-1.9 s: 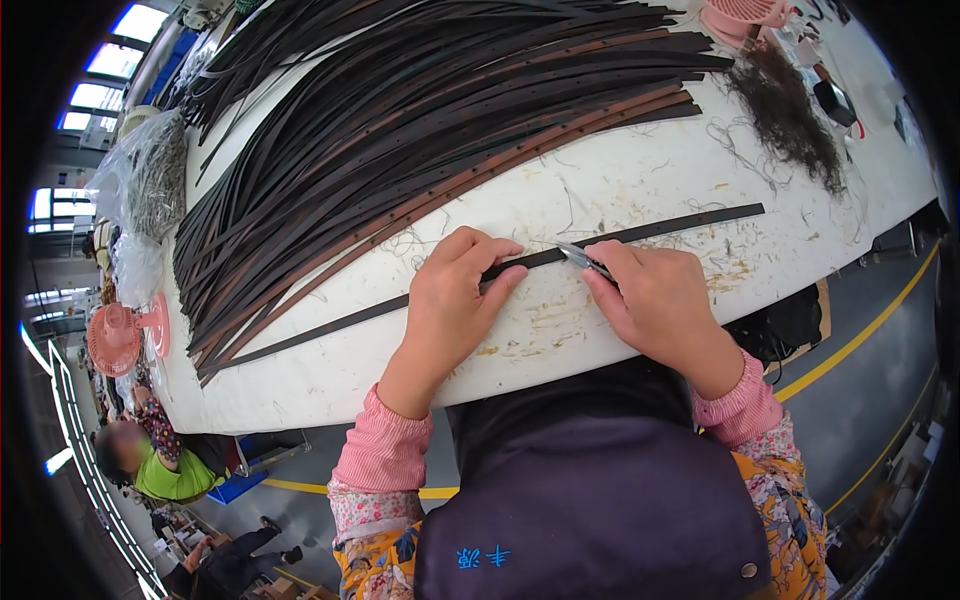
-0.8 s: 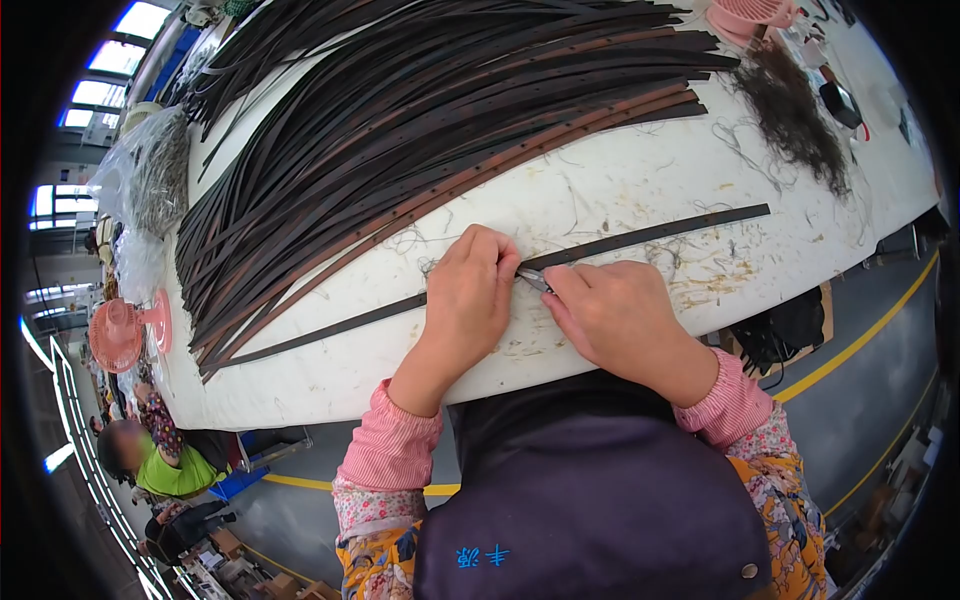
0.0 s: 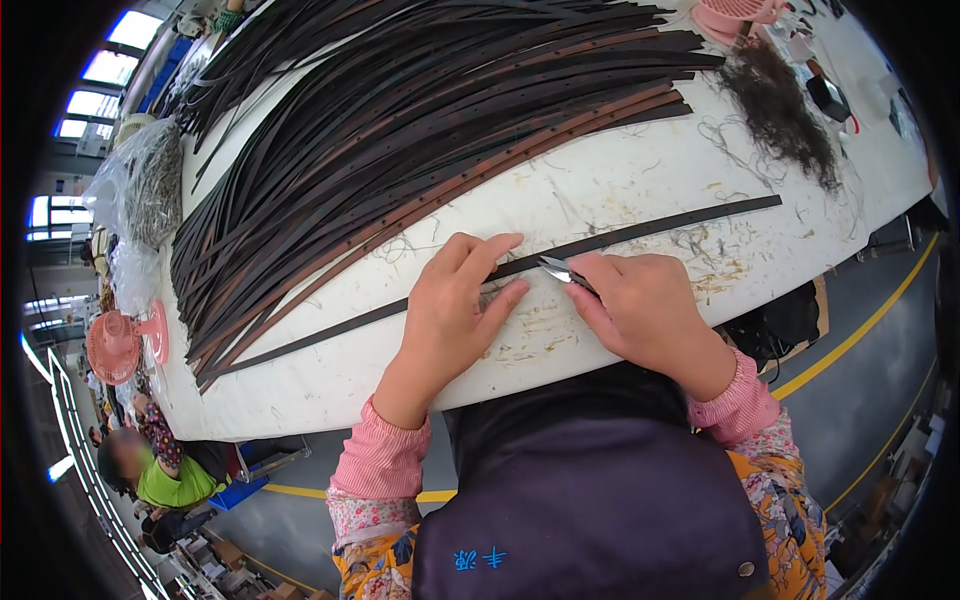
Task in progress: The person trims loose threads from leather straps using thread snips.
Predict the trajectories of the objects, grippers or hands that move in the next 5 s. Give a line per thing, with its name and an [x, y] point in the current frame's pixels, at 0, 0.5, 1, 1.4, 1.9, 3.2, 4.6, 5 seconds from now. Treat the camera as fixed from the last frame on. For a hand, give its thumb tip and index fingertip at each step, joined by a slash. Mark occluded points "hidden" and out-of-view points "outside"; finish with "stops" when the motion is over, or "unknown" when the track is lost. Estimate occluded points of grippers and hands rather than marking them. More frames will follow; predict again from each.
black leather strap: [513, 267] [510, 269] [500, 271] [415, 304] [410, 302] [520, 270] [516, 267] [503, 272]
thread snips: [567, 274] [563, 271] [524, 282] [536, 288] [539, 285] [585, 278] [568, 274] [571, 274]
left hand: [509, 281]/[514, 241] [408, 256]/[409, 244] [491, 277]/[491, 268] [500, 277]/[492, 269] [490, 277]/[486, 267] [515, 283]/[519, 251] [426, 255]/[424, 253] [475, 281]/[474, 253]
right hand: [575, 290]/[595, 280] [571, 288]/[593, 281] [542, 303]/[546, 281] [542, 291]/[540, 278] [546, 287]/[542, 275] [586, 298]/[595, 264] [584, 296]/[587, 273] [581, 291]/[593, 276]

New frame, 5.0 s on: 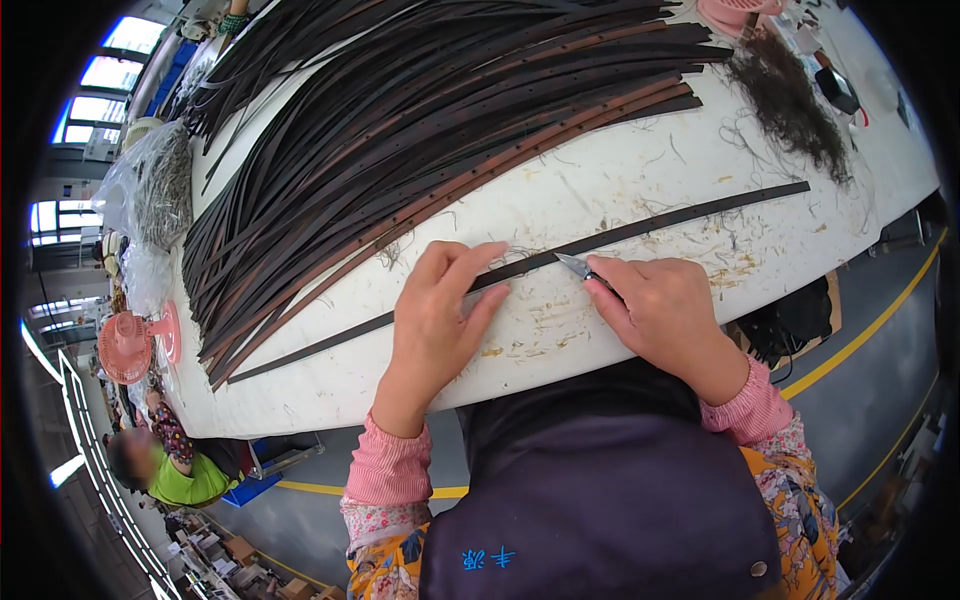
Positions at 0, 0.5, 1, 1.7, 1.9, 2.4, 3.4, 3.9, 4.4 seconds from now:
thread snips: [583, 270] [583, 270] [555, 283] [533, 285] [532, 284] [549, 284] [535, 287] [530, 285] [576, 247]
left hand: [487, 278]/[485, 250] [409, 262]/[410, 249] [497, 272]/[496, 266] [496, 271]/[493, 269] [487, 268]/[486, 266] [490, 276]/[495, 256] [490, 270]/[490, 268] [489, 270]/[490, 270] [424, 274]/[419, 249]
right hand: [594, 287]/[605, 271] [595, 286]/[607, 273] [570, 303]/[579, 283] [552, 305]/[555, 280] [550, 303]/[557, 285] [562, 303]/[569, 281] [552, 306]/[555, 279] [547, 305]/[551, 284] [581, 272]/[588, 241]

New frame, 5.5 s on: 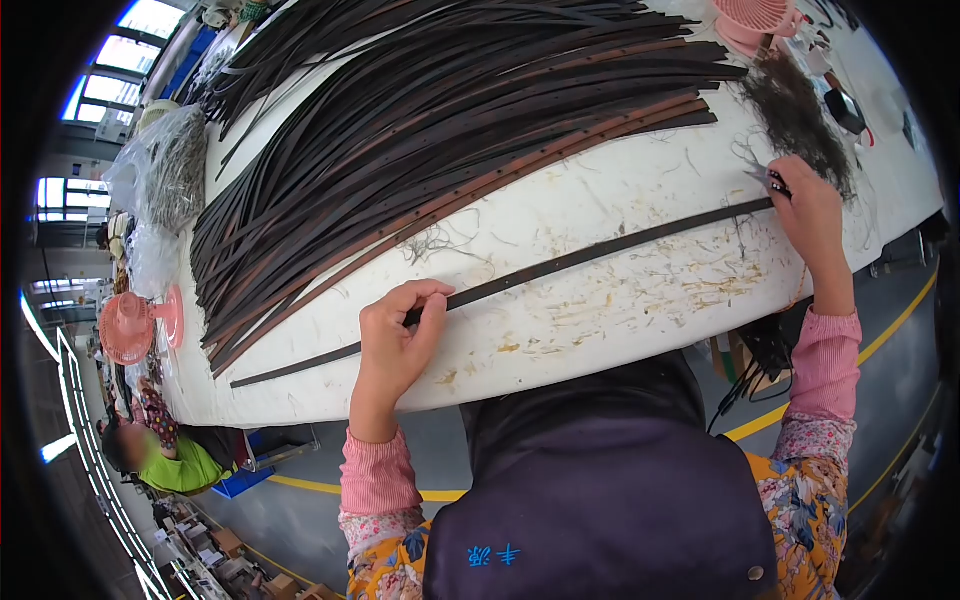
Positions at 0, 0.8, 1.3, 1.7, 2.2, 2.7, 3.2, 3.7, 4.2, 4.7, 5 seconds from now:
black leather strap: [507, 282] [560, 267] [580, 264] [583, 260] [585, 266] stops
thread snips: [771, 180] [632, 260] [626, 285] [633, 285] [630, 288] [628, 284] stops
left hand: [441, 299]/[444, 291] [543, 285]/[543, 270] [576, 279]/[581, 262] [579, 275]/[588, 258] stops
right hand: [775, 185]/[775, 169] [629, 286]/[633, 250] [620, 306]/[641, 286] [628, 306]/[650, 284] [627, 307]/[643, 287] [626, 306]/[642, 280] [625, 304]/[643, 283] [625, 301]/[641, 277] [628, 304]/[644, 277] [631, 303]/[644, 277] [635, 300]/[647, 279]

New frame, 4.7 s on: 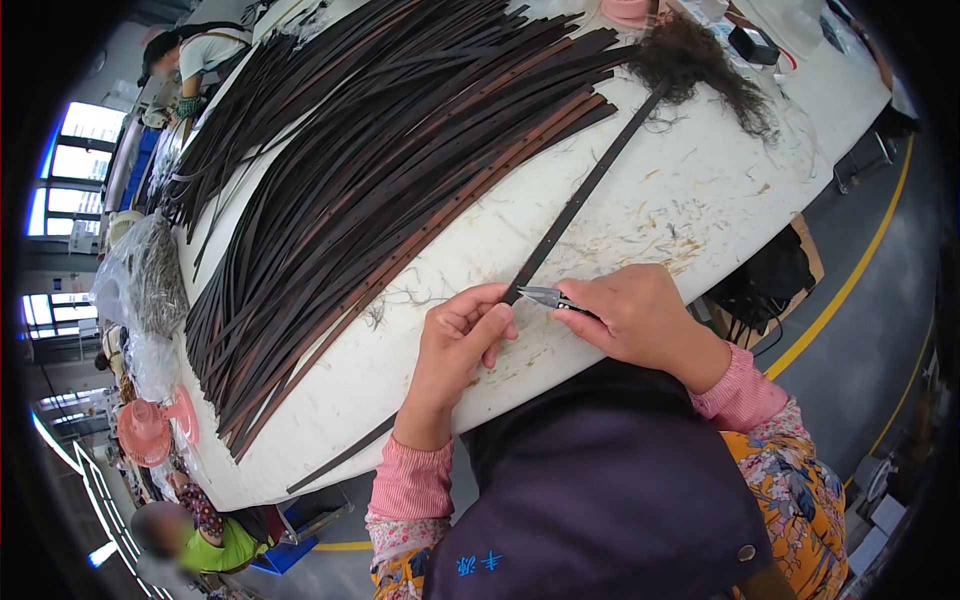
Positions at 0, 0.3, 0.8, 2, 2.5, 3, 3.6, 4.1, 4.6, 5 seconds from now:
black leather strap: [511, 294] [512, 298] [512, 296] [478, 288] [437, 321] [400, 351] [450, 325] [463, 328] [424, 344] [403, 351]
thread snips: [554, 300] [556, 298] [550, 295] [556, 179] [585, 167] [613, 156] [664, 104] [562, 211] [607, 139] [614, 156]
left hand: [506, 307]/[516, 288] [508, 309]/[518, 292] [510, 310]/[519, 292] [441, 348]/[436, 327] unknown
right hand: [564, 317]/[570, 290] [565, 315]/[573, 291] [562, 310]/[571, 286] [547, 201]/[530, 196] unknown

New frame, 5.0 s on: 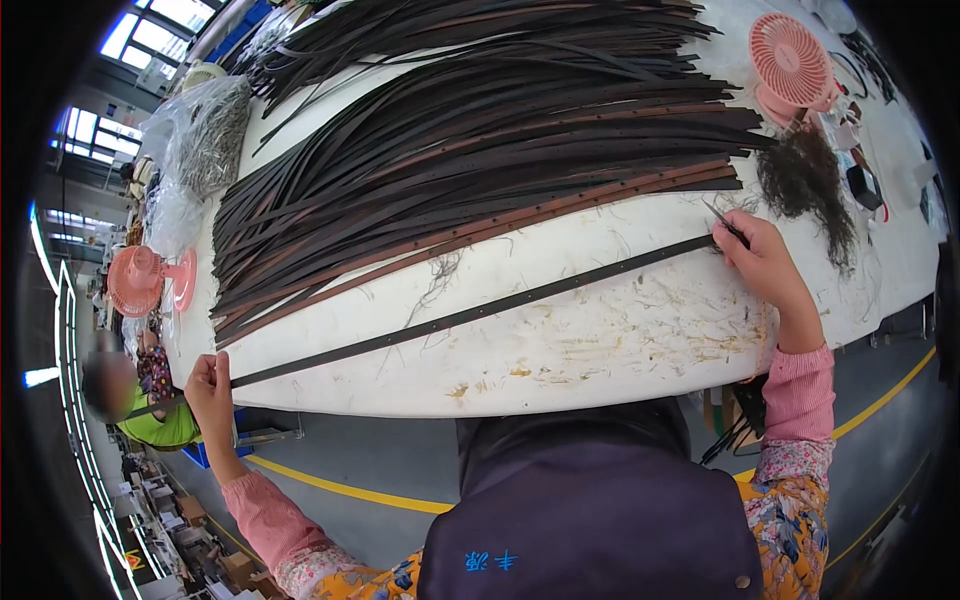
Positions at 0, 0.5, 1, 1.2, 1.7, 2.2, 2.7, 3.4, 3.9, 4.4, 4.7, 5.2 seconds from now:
black leather strap: [473, 313] [453, 308] [450, 332] [457, 338] [461, 331] [490, 296] [508, 296] stops
thread snips: [729, 226] [757, 225] [455, 315] [540, 307] [704, 298] [723, 285] [713, 301] [709, 303] [725, 298] [647, 271] [636, 271] [634, 271]
small tuft of loose threads: [444, 267] [444, 267] [492, 251] [513, 245] hidden hidden hidden hidden hidden hidden hidden hidden
left hand: [222, 350]/[224, 373] [443, 348]/[442, 298] [438, 349]/[444, 325] [430, 348]/[441, 336] [441, 342]/[445, 328] [461, 317]/[467, 294] [616, 286]/[625, 267] [589, 257]/[593, 252] [611, 271]/[607, 269] [604, 260]/[600, 259] stops
right hand: [717, 230]/[723, 242] [748, 218]/[746, 202] [475, 304]/[440, 293] [563, 295]/[515, 283] [720, 276]/[684, 242] [733, 286]/[710, 245] [712, 298]/[695, 262] [711, 300]/[690, 265] [721, 292]/[706, 252] [642, 288]/[654, 266] [638, 281]/[654, 271] [636, 282]/[654, 274]

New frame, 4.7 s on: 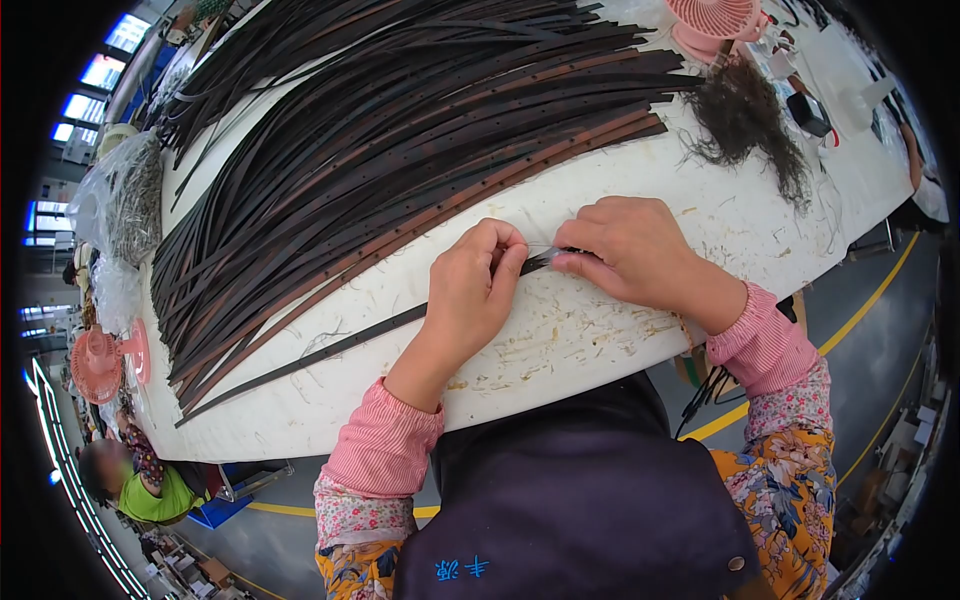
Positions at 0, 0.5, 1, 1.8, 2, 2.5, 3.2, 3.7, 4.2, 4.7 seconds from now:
black leather strap: [420, 312] [420, 311] [420, 312] [372, 332] [381, 328] [384, 330] [384, 329] [383, 330] [372, 332] [374, 330]
thread snips: [558, 253] [555, 255] [549, 257] [550, 252] [549, 235] [536, 255] [499, 279] [498, 282] [509, 272] [508, 272]
left hand: [523, 252]/[517, 251] [521, 247]/[517, 246] [522, 246]/[516, 248] [475, 299]/[473, 269] [487, 286]/[484, 270] [473, 276]/[469, 275] [472, 272]/[468, 273] [459, 268]/[458, 266] [460, 289]/[464, 262] [469, 290]/[473, 277]
right hand: [562, 265]/[578, 250] [560, 266]/[579, 253] [555, 268]/[570, 253] [550, 266]/[562, 248] [540, 252]/[534, 217] [531, 275]/[530, 254] [512, 290]/[525, 273] [512, 287]/[525, 275] [527, 277]/[527, 262] [525, 281]/[527, 262]

